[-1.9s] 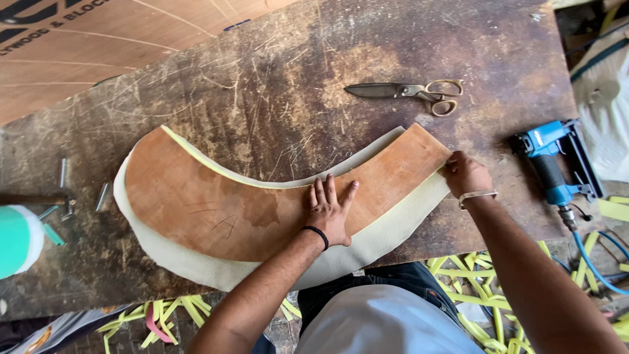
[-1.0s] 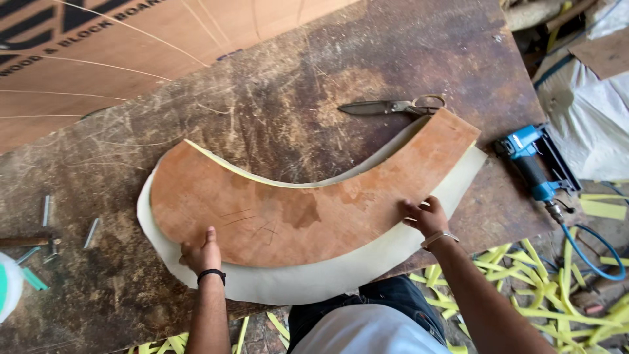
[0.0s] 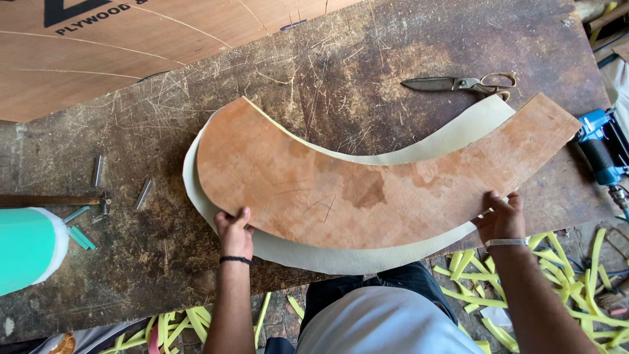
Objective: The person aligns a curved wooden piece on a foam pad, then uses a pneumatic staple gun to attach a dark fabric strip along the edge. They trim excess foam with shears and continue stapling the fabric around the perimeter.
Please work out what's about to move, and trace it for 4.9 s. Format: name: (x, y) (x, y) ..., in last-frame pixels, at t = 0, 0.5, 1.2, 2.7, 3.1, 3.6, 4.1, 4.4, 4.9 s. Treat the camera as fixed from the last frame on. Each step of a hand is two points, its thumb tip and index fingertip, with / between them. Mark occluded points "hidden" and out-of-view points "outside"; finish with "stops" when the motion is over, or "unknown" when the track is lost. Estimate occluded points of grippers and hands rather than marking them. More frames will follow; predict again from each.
curved foam-backed plywood panel: (359, 202) (360, 195) (403, 135) (344, 210) (336, 210) (336, 210) (327, 210) (307, 211) (326, 198)
dark fabric with white backing: (349, 262) (349, 262) (349, 262) (349, 262) (349, 262) (349, 262) (349, 262) (349, 262) (333, 158)
left hand: (246, 209)/(233, 206) (206, 203)/(234, 194) (178, 173)/(191, 165) (212, 199)/(216, 203) (218, 193)/(219, 196) (214, 196)/(216, 200) (208, 190)/(209, 192) (224, 175)/(202, 165) (492, 186)/(495, 158)
right hand: (492, 193)/(502, 186) (455, 198)/(444, 194) (511, 163)/(500, 154) (426, 221)/(422, 223) (422, 222)/(421, 237) (417, 222)/(418, 235) (405, 223)/(412, 247) (391, 243)/(402, 260) (498, 173)/(504, 161)

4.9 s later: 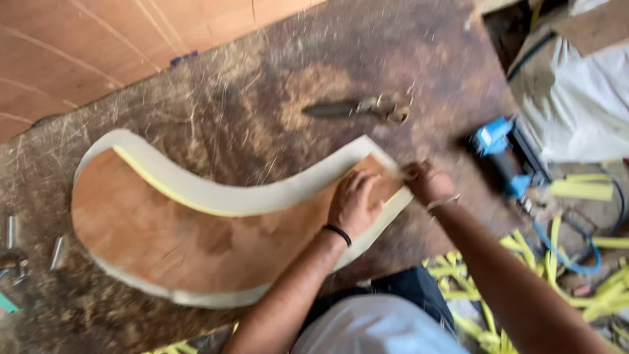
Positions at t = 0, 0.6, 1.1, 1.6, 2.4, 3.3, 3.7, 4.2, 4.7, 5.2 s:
curved foam-backed plywood panel: (218, 248) (229, 229) (236, 238) (225, 237) (221, 247) (226, 246) (216, 240) (215, 241) (211, 243) (216, 237)
dark fabric with white backing: (231, 200) (266, 173) (269, 181) (266, 168) (262, 175) (256, 175) (241, 177) (235, 185) (224, 191) (236, 190)
blue pneumatic staple gun: (509, 157) (509, 157) (509, 157) (509, 157) (509, 157) (509, 157) (489, 138) (418, 177) (390, 182) (449, 135)
left hand: (381, 200)/(379, 173) (378, 208)/(387, 181) (365, 175)/(353, 166) (346, 175)/(323, 164) (377, 173)/(361, 185) (374, 171)/(370, 184) (362, 177)/(358, 178) (353, 176)/(350, 178) (348, 175)/(349, 180) (354, 175)/(349, 175)
right hand: (401, 177)/(405, 165) (379, 173)/(382, 169) (371, 173)/(372, 174) (382, 169)/(382, 170) (377, 192)/(376, 185) (381, 182)/(370, 176) (478, 166)/(499, 138) (431, 190)/(432, 180) (403, 190)/(401, 180) (436, 164)/(440, 125)

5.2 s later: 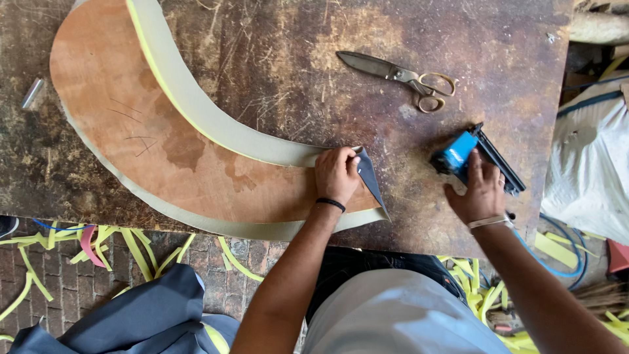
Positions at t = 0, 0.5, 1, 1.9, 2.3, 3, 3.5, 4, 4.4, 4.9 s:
blue pneumatic staple gun: (475, 162) (476, 169) (476, 169) (476, 169) (476, 169) (398, 223) (395, 211) (410, 189) (482, 168) (482, 168)
left hand: (357, 159)/(352, 156) (351, 173)/(330, 160) (349, 172)/(332, 159) (371, 204)/(342, 149) (368, 205)/(346, 151) (361, 204)/(345, 151) (360, 202)/(344, 150) (361, 202)/(344, 150) (362, 203)/(349, 149) (379, 209)/(383, 165)
right hand: (446, 188)/(475, 150) (383, 208)/(391, 211) (364, 215)/(373, 221) (369, 218)/(374, 215) (443, 212)/(444, 201) (416, 230)/(395, 207) (416, 221)/(395, 195) (432, 208)/(419, 183) (425, 209)/(436, 189) (369, 218)/(368, 215)

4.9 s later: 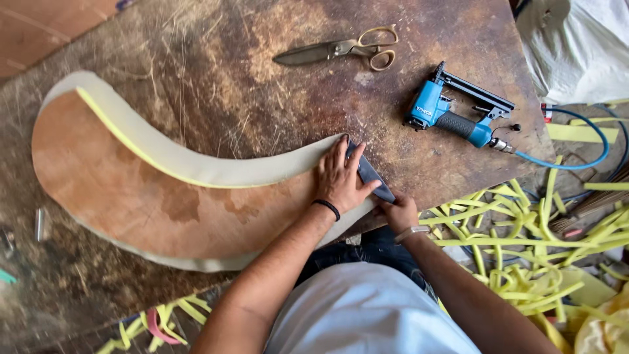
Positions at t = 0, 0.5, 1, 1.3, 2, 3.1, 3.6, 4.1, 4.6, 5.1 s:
curved foam-backed plywood panel: (180, 211) (177, 214) (176, 210) (176, 209) (171, 212) (174, 217) (166, 227) (170, 217) (170, 210) (178, 202)
dark fabric with white backing: (197, 170) (196, 171) (195, 166) (197, 163) (190, 166) (193, 172) (187, 184) (193, 172) (191, 164) (197, 160)
blue pneumatic staple gun: (458, 108) (458, 108) (458, 108) (458, 108) (418, 177) (441, 144) (432, 150) (432, 150) (436, 141) (373, 160)
left hand: (375, 183)/(360, 142) (380, 181)/(360, 137) (372, 195)/(374, 147) (373, 179)/(370, 154) (368, 170)/(373, 155) (336, 151)/(337, 149) (345, 150)/(341, 152) (348, 160)/(352, 152) (350, 176)/(353, 152) (352, 168)/(354, 153)
right hand: (375, 197)/(373, 194) (380, 198)/(383, 199) (368, 177)/(367, 184) (372, 165)/(364, 175) (419, 202)/(429, 196) (406, 167)/(424, 143) (346, 164)/(352, 162) (345, 180)/(346, 166) (422, 170)/(446, 128) (383, 166)/(393, 162)

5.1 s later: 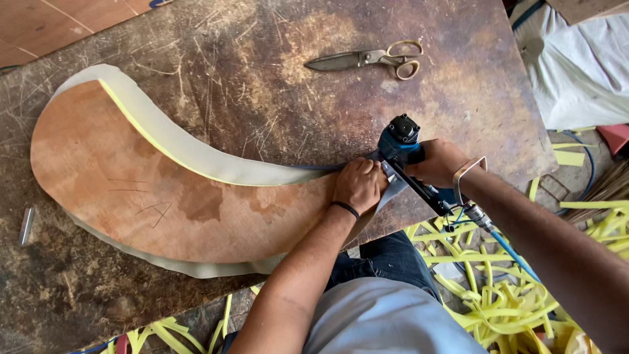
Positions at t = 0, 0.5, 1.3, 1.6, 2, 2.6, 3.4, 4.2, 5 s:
curved foam-backed plywood panel: (197, 211) (197, 211) (232, 211) (333, 198) (356, 195) (321, 198) (334, 196) (343, 196) (332, 199)
dark fabric with white backing: (216, 167) (216, 163) (245, 160) (314, 146) (328, 142) (299, 148) (315, 149) (317, 146) (312, 144)
blue pneumatic staple gun: (413, 159) (400, 155) (467, 229) (443, 197) (353, 183) (352, 184) (352, 184) (340, 181) (256, 190)
left hand: (373, 174)/(374, 159) (374, 171)/(375, 162) (286, 216)/(276, 176) (373, 176)/(358, 147) (190, 171)/(182, 165) (214, 189)/(200, 184) (238, 192)/(255, 197) (250, 192)/(245, 168) (248, 219)/(250, 197)
right hand: (408, 169)/(417, 165) (400, 164)/(414, 169) (453, 235)/(472, 243) (437, 222)/(445, 198) (364, 202)/(352, 179) (201, 180)/(223, 196) (224, 191)/(236, 208) (352, 199)/(364, 170) (274, 206)/(283, 185)

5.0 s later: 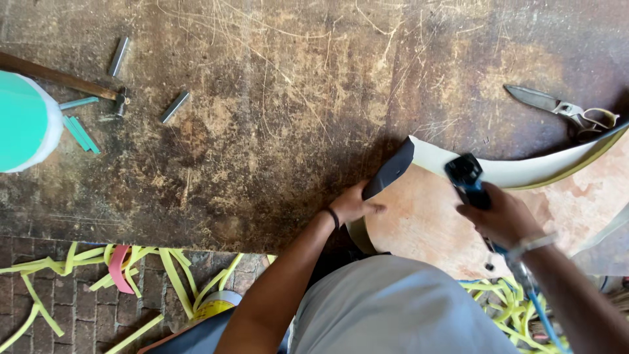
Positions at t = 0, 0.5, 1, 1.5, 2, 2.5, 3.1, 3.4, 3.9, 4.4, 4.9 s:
curved foam-backed plywood panel: (511, 226) (508, 189) (502, 197) (479, 192) (493, 192) (477, 193) (490, 187) (488, 197) (489, 197) (517, 216) (517, 215)
dark fabric with white backing: (516, 173) (516, 143) (509, 151) (484, 146) (496, 144) (477, 146) (488, 142) (494, 144) (475, 132) (520, 172) (526, 171)
blue pneumatic staple gun: (474, 192) (486, 196) (471, 192) (471, 192) (471, 192) (471, 192) (466, 184) (410, 161) (348, 157) (473, 187) (464, 184)
left hand: (389, 204)/(381, 182) (352, 131)/(344, 119) (347, 178)/(345, 178) (338, 190)/(346, 176) (355, 144)/(375, 157) (342, 168)/(354, 178) (365, 161)/(363, 151) (367, 161)/(365, 151) (372, 164)/(370, 152) (348, 157)/(374, 159) (378, 153)/(394, 147)
right hand: (457, 209)/(471, 194) (472, 226)/(484, 192) (391, 196)/(399, 193) (342, 172)/(354, 180) (351, 168)/(359, 183) (343, 169)/(350, 181) (465, 216)/(487, 190) (429, 185)/(437, 168) (379, 170)/(387, 165) (470, 217)/(488, 173) (468, 212)/(486, 212)

